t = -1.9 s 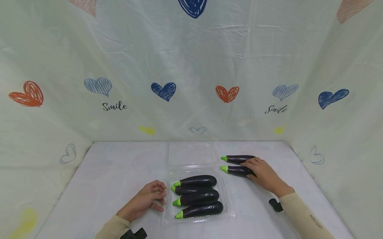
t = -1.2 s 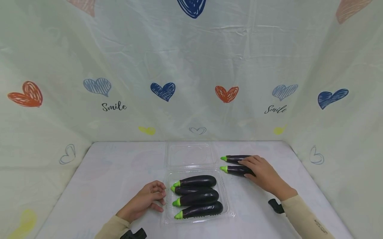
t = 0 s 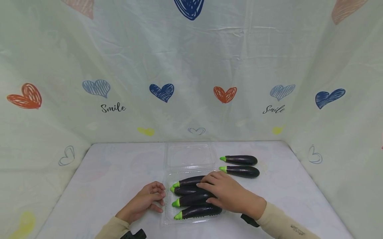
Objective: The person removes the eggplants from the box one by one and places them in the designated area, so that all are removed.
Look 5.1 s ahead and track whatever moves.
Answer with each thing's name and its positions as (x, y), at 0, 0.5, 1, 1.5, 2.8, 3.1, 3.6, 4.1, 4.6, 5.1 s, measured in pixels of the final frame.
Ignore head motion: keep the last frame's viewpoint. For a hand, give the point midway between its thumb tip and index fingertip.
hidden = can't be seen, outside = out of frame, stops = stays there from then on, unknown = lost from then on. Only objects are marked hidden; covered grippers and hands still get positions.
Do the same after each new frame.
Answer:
dark purple eggplant: (196, 199) (196, 199) (196, 200) (196, 200) (224, 177) (232, 176) (244, 174) (246, 177) (243, 180) (243, 180)
right hand: (200, 196) (195, 201) (196, 204) (197, 204) (231, 181) (239, 180) (251, 178) (252, 181) (249, 184) (250, 183)

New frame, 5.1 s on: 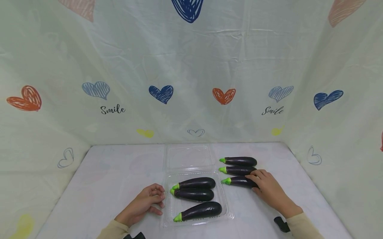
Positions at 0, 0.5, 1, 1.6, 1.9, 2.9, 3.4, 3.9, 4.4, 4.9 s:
dark purple eggplant: (242, 181) (241, 179) (242, 176) stops
right hand: (249, 185) (250, 181) (250, 178) (249, 175) (249, 176) (220, 184) (206, 198) (198, 208) (196, 215) (196, 216)

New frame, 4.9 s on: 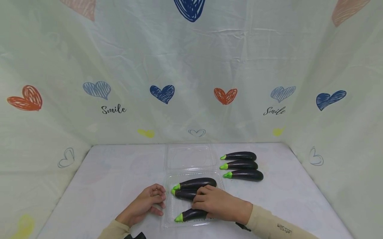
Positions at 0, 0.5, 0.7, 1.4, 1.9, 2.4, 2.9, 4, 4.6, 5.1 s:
dark purple eggplant: (199, 213) (199, 213) (199, 213) (199, 210) (202, 202) (217, 193) (232, 185) (247, 184) stops
right hand: (197, 217) (198, 216) (198, 216) (199, 212) (205, 203) (220, 195) (235, 188) (250, 187) stops

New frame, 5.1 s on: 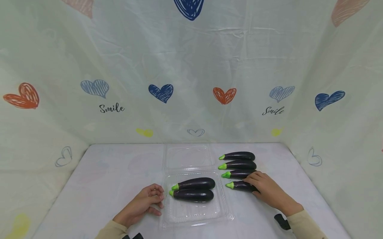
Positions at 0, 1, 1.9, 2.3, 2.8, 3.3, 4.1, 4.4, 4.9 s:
right hand: (248, 188) (249, 187) (245, 186) (239, 187) (227, 187) (213, 189) (195, 195) (193, 198) (192, 201)

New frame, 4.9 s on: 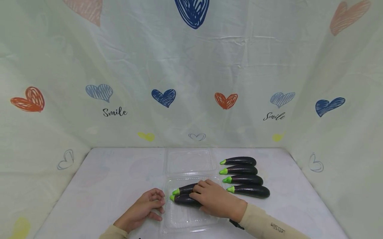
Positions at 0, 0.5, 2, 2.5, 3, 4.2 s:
dark purple eggplant: (191, 200) (190, 201) (195, 200) (213, 190) (232, 187) (248, 195)
right hand: (194, 205) (193, 206) (203, 203) (220, 196) (237, 192) (256, 201)

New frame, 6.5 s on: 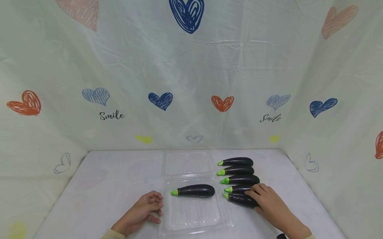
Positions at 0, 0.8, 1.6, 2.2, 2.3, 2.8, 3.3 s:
dark purple eggplant: (244, 200) (258, 202) stops
right hand: (251, 204) (228, 195) (208, 196) (199, 196) stops

